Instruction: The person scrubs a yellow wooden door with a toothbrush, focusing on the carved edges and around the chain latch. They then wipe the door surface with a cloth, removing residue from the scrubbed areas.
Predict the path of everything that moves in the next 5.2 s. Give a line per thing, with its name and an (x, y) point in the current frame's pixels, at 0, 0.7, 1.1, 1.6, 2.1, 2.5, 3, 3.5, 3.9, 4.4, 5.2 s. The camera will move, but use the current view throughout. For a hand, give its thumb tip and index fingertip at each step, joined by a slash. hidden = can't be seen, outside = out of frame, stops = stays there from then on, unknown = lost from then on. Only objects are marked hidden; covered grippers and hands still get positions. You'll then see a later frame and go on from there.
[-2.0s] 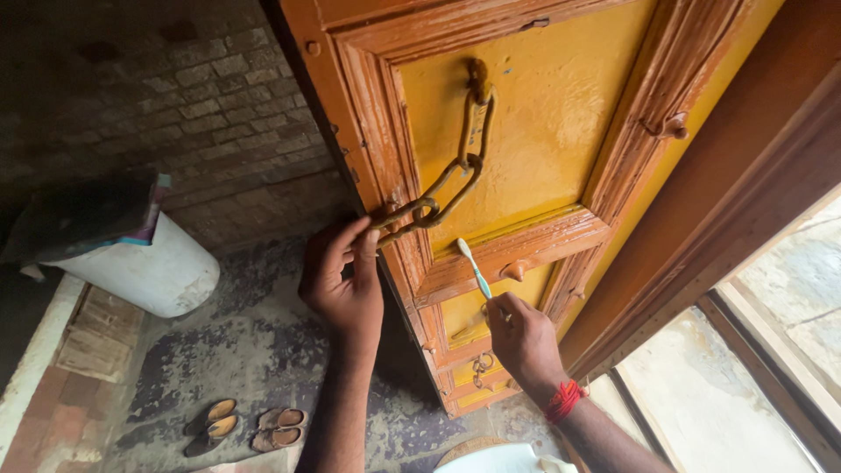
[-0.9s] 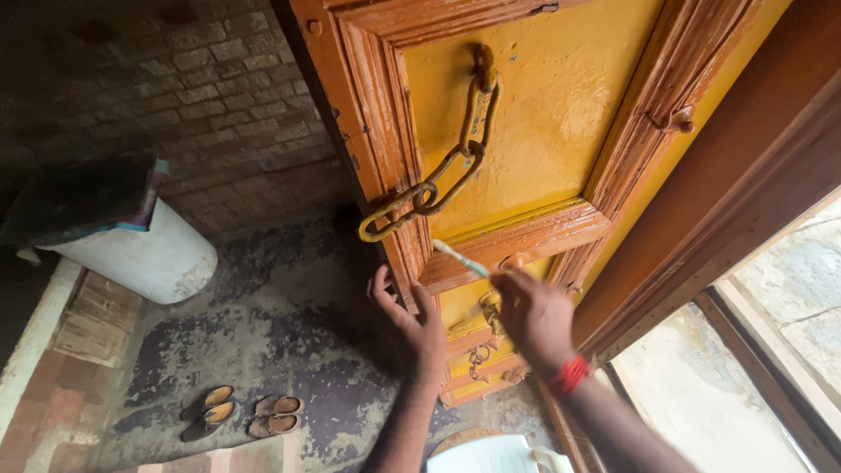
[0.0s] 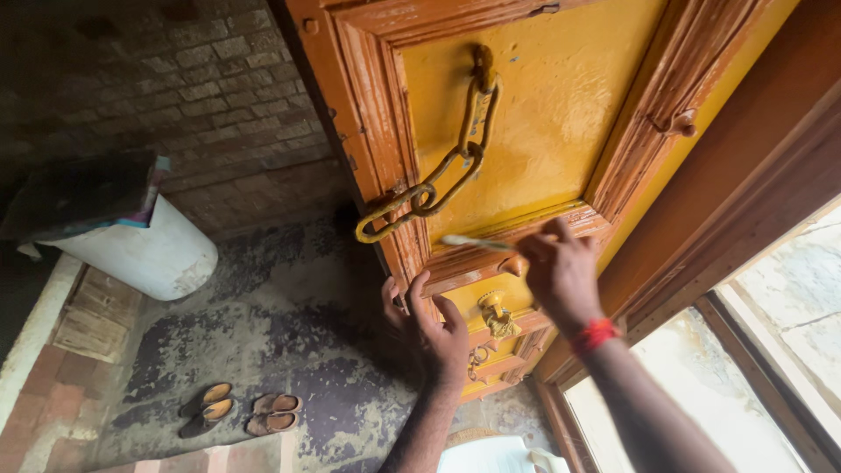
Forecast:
white and teal toothbrush: (491, 246) (483, 274) (507, 270) (578, 251) (568, 259) (553, 260) (542, 218) (524, 212) (510, 222) (507, 227) (500, 206)
left hand: (435, 299)/(423, 272) (425, 301)/(418, 279) (406, 299)/(394, 277) (420, 295)/(414, 275) (448, 293)/(459, 283) (466, 289)/(474, 282) (464, 288)/(475, 283) (465, 287)/(476, 282) stops
right hand: (529, 245)/(521, 247) (484, 300)/(483, 302) (506, 293)/(501, 299) (572, 272)/(567, 279) (568, 287)/(565, 289) (557, 289)/(551, 287) (569, 220)/(568, 222) (558, 208)/(557, 210) (547, 209)/(544, 208) (548, 213)/(540, 211) (532, 210)/(528, 206)

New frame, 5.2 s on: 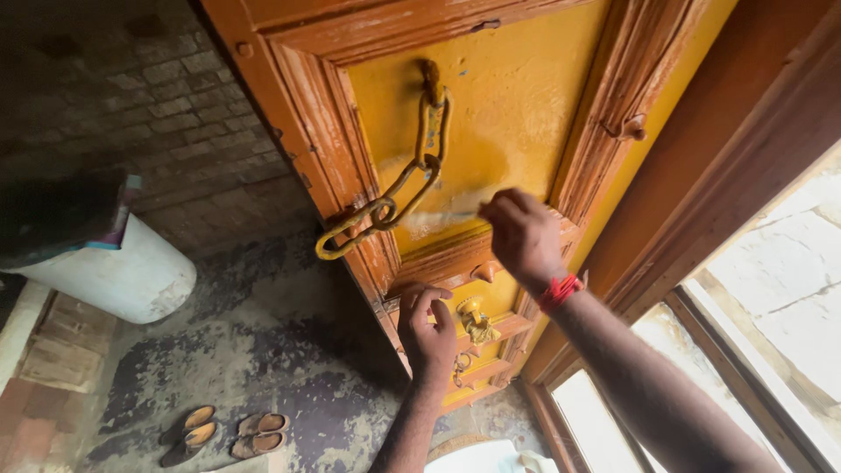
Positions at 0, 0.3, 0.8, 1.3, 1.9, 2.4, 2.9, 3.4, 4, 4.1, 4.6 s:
white and teal toothbrush: (457, 215) (505, 242) (509, 302) (461, 367) (457, 375) (472, 364) (465, 330) (490, 306) (520, 262) (523, 254) (540, 228)
yellow cloth rag: (478, 327) (478, 327) (478, 327) (478, 327) (474, 324) (487, 331) (510, 338) (530, 309) (573, 272) (601, 261) (669, 210)
left hand: (435, 303)/(445, 297) (449, 304)/(458, 299) (504, 312)/(501, 306) (464, 358)/(461, 357) (459, 370)/(459, 366) (476, 363)/(476, 359) (468, 341)/(469, 335) (508, 305)/(497, 294) (532, 283)/(537, 250) (535, 271)/(533, 245) (562, 222)/(544, 204)
right hand: (489, 218)/(485, 214) (543, 249)/(532, 245) (519, 330)/(516, 325) (491, 349)/(496, 339) (476, 330)/(480, 333) (485, 348)/(495, 352) (515, 359)/(513, 336) (536, 313)/(523, 296) (560, 267)/(557, 247) (579, 254)/(569, 237) (609, 212)/(603, 191)

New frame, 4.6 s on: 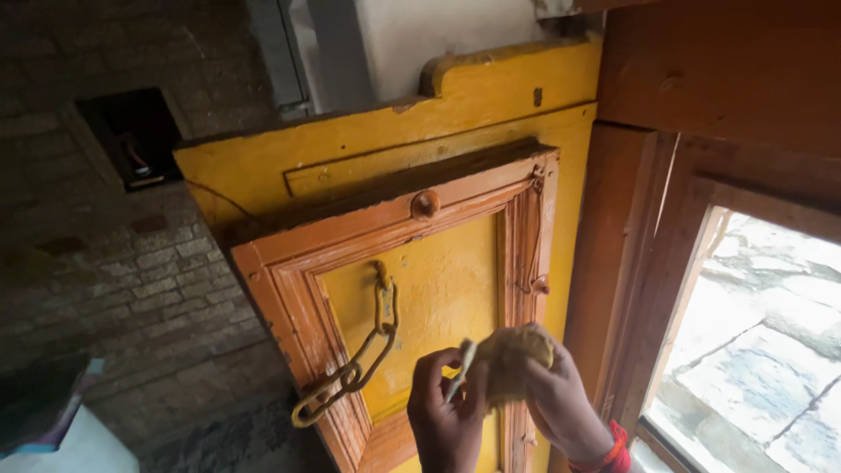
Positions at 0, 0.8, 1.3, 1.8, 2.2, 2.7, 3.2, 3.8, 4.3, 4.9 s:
white and teal toothbrush: (460, 374) (442, 373) (436, 369) (424, 369) (427, 369) (412, 373) (410, 379) (411, 378) (413, 382) (413, 385)
yellow cloth rag: (513, 360) (504, 192) (449, 211) (438, 209) (521, 177) (504, 183) (446, 214) (441, 227) (436, 233) (497, 217)
left hand: (477, 368)/(460, 354) (452, 358)/(447, 345) (448, 353)/(444, 341) (436, 352)/(437, 342) (438, 357)/(439, 345) (427, 357)/(427, 346) (426, 364)/(426, 348) (428, 363)/(428, 350) (430, 366)/(430, 355) (429, 363)/(432, 357)
right hand: (515, 356)/(508, 338) (496, 206)/(499, 176) (455, 227)/(454, 204) (445, 234)/(447, 209) (513, 201)/(515, 182) (492, 216)/(489, 206) (449, 240)/(451, 229) (439, 252)/(433, 242) (436, 256)/(430, 256) (494, 237)/(491, 234)

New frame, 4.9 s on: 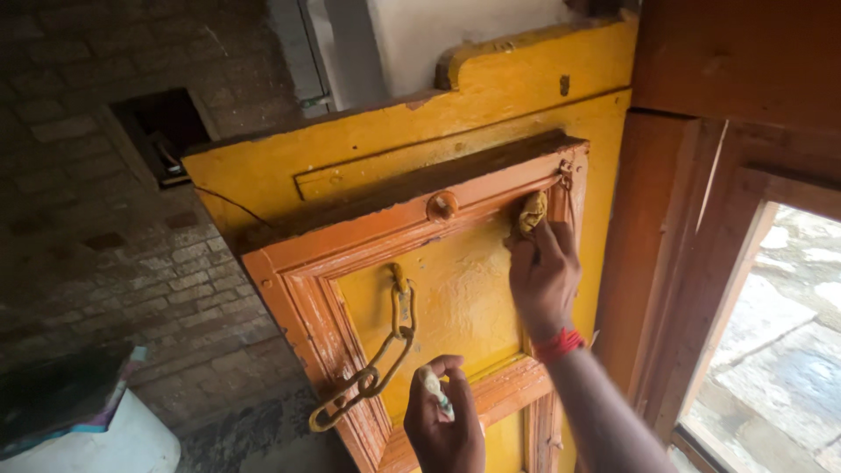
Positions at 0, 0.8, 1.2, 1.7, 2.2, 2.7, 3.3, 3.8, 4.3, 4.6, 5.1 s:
white and teal toothbrush: (438, 393) (437, 404) (427, 403) (437, 396) (451, 390) (464, 382) (462, 382) (520, 356) (520, 360) stops
yellow cloth rag: (531, 215) (517, 219) (481, 242) (449, 247) (493, 232) (491, 197) (502, 194) (587, 168) (591, 148) (583, 203) (589, 153)
left hand: (455, 370)/(458, 364) (456, 371)/(460, 362) (449, 370)/(453, 361) (462, 369)/(466, 360) (474, 368)/(478, 357) (488, 366)/(490, 353) (486, 365)/(490, 354) (540, 342)/(545, 334) (539, 347)/(546, 338) (535, 348)/(542, 339) (539, 351)/(548, 344)
right hand: (528, 238)/(524, 234) (523, 244)/(523, 211) (494, 262)/(489, 236) (460, 275)/(457, 247) (497, 260)/(491, 244) (494, 239)/(497, 194) (510, 237)/(512, 194) (592, 203)/(587, 169) (605, 176)/(588, 160) (585, 234)/(582, 223) (593, 183)/(595, 147)

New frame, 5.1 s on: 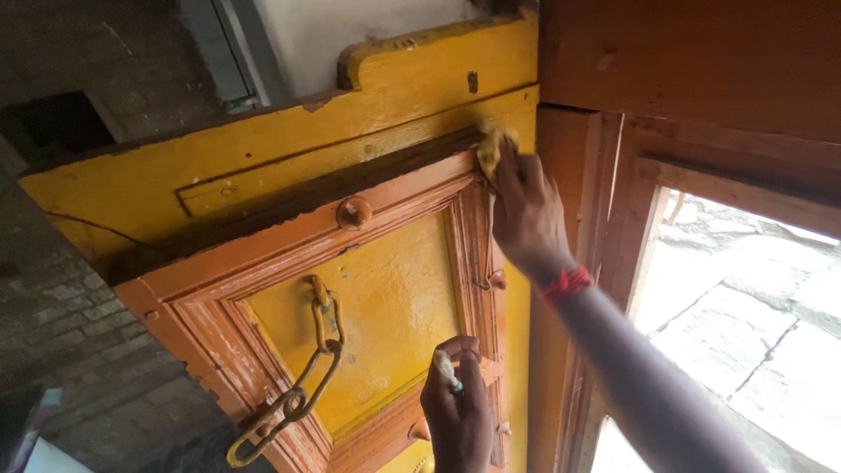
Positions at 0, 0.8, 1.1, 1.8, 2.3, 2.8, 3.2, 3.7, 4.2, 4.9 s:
white and teal toothbrush: (448, 372) (471, 364) (477, 368) (476, 374) (465, 381) (435, 398) (422, 412) (395, 430) stops
yellow cloth rag: (494, 154) (496, 208) (505, 259) (499, 220) (484, 250) (465, 255) (478, 291) (457, 262) (459, 256) (470, 312)
left hand: (466, 356)/(475, 346) (489, 351)/(498, 343) (495, 354)/(503, 347) (493, 361)/(501, 355) (483, 367)/(491, 357) (450, 382)/(460, 371) (439, 394)/(447, 384) (411, 414)/(423, 404) (405, 417)/(417, 407) (414, 412)/(420, 402)
right hand: (500, 183)/(499, 147) (508, 239)/(497, 207) (526, 286)/(505, 255) (526, 250)/(503, 227) (499, 282)/(483, 239) (461, 300)/(465, 260) (469, 316)/(472, 284) (451, 298)/(455, 261) (455, 282)/(457, 256) (450, 336)/(471, 301)

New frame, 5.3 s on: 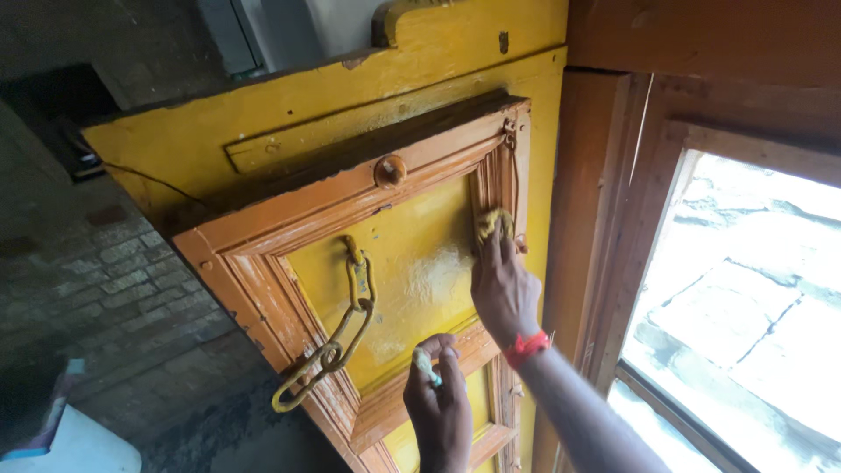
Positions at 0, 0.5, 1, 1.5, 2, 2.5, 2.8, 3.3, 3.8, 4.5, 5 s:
white and teal toothbrush: (427, 368) (422, 368) (436, 363) (438, 359) (453, 357) (451, 340) (455, 324) (464, 329) (469, 354) stops
yellow cloth rag: (494, 226) (512, 238) (509, 238) (529, 260) (514, 260) (499, 217) (496, 242) (509, 262) (520, 282) (525, 263) (529, 274)
left hand: (447, 350)/(452, 341) (440, 351)/(446, 342) (453, 345)/(459, 337) (453, 343)/(459, 336) (469, 339)/(473, 331) (467, 327)/(462, 321) (470, 322)/(462, 313) (463, 335)/(455, 320) (451, 365)/(451, 323) (458, 373)/(458, 325) (460, 368)/(456, 325)
right hand: (478, 259)/(502, 219) (495, 266)/(512, 235) (498, 274)/(520, 236) (546, 283)/(525, 256) (507, 278)/(510, 257) (484, 252)/(506, 214) (484, 273)/(496, 243) (498, 291)/(509, 258) (511, 310)/(519, 278) (509, 283)/(510, 274) (514, 301)/(518, 279)

